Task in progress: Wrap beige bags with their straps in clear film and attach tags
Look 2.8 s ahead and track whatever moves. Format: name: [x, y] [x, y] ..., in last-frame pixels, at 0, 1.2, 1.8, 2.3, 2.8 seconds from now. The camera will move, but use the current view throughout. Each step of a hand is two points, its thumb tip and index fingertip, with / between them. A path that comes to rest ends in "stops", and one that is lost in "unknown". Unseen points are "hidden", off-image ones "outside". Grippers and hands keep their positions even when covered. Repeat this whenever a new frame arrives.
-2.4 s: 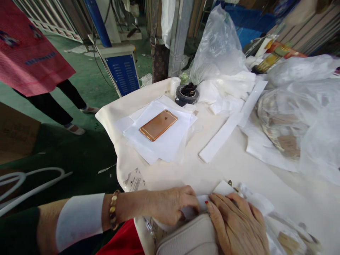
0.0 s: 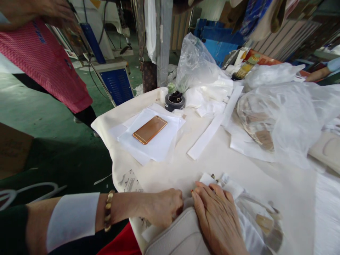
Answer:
beige bag with wrapped straps: [199, 230] [197, 229] [207, 215] [209, 213] [207, 219]
left hand: [175, 226]/[175, 224] [176, 219]/[170, 216] [207, 180]/[204, 181] [214, 187]/[213, 188] [213, 182]/[209, 186]

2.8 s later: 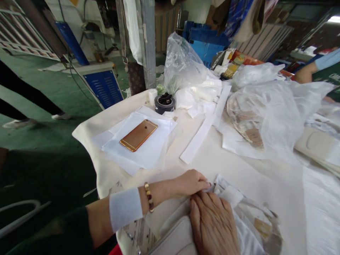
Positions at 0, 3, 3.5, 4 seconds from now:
beige bag with wrapped straps: [202, 230] outside outside outside
left hand: [207, 188]/[203, 193] [334, 121]/[326, 122] outside outside
right hand: [195, 202]/[188, 197] outside unknown

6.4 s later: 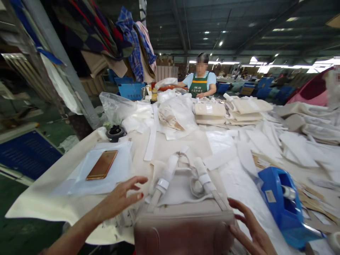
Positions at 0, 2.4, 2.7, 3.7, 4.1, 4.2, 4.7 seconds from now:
beige bag with wrapped straps: [183, 209] [182, 204] [184, 206] [185, 201] [183, 202] stops
left hand: [147, 193]/[150, 181] [167, 187]/[168, 180] [168, 190]/[168, 182] [160, 221]/[155, 201] [163, 197]/[156, 198] [164, 192]/[156, 194] [162, 188]/[155, 190]
right hand: [232, 220]/[231, 200] [211, 195]/[212, 195] [209, 189]/[208, 189] unknown

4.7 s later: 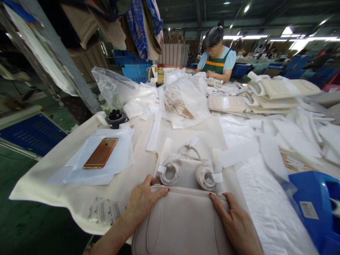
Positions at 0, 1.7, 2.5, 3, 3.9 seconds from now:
beige bag with wrapped straps: [185, 202] [190, 184] [190, 187] [188, 186] [190, 187]
short white foam strip: [238, 152] [238, 152] [238, 152] [238, 152] [228, 154]
right hand: [221, 204]/[211, 194] [189, 201]/[181, 195] outside [294, 197]/[295, 211] [239, 159]/[230, 151]

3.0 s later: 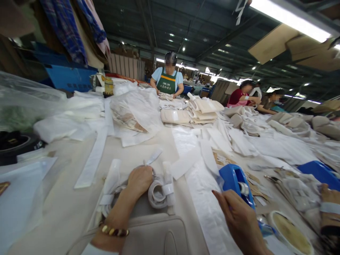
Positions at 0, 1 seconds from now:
short white foam strip: [185, 164] [178, 166]
right hand: [218, 195]/[222, 206] [187, 168]/[180, 162]

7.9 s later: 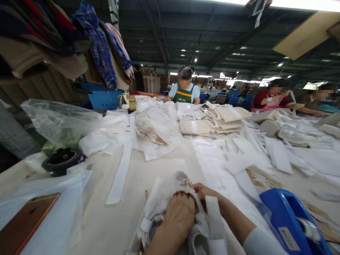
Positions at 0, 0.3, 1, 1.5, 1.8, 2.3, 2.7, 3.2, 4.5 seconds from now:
beige bag with wrapped straps: [181, 234] [182, 240] [182, 249] [182, 251] outside outside outside outside outside
long clear film strip: hidden hidden hidden [181, 204] [181, 212] outside outside outside outside
left hand: [188, 201]/[194, 192] [186, 201]/[192, 203] [179, 186]/[184, 180] [173, 180]/[177, 177] [172, 179]/[175, 175] [169, 178]/[172, 174] [171, 179]/[174, 175] [168, 168]/[170, 167] outside
right hand: [188, 200]/[187, 200] [200, 191]/[197, 191] [193, 201]/[190, 204] [181, 208]/[184, 200] [182, 202]/[181, 207] outside outside outside outside

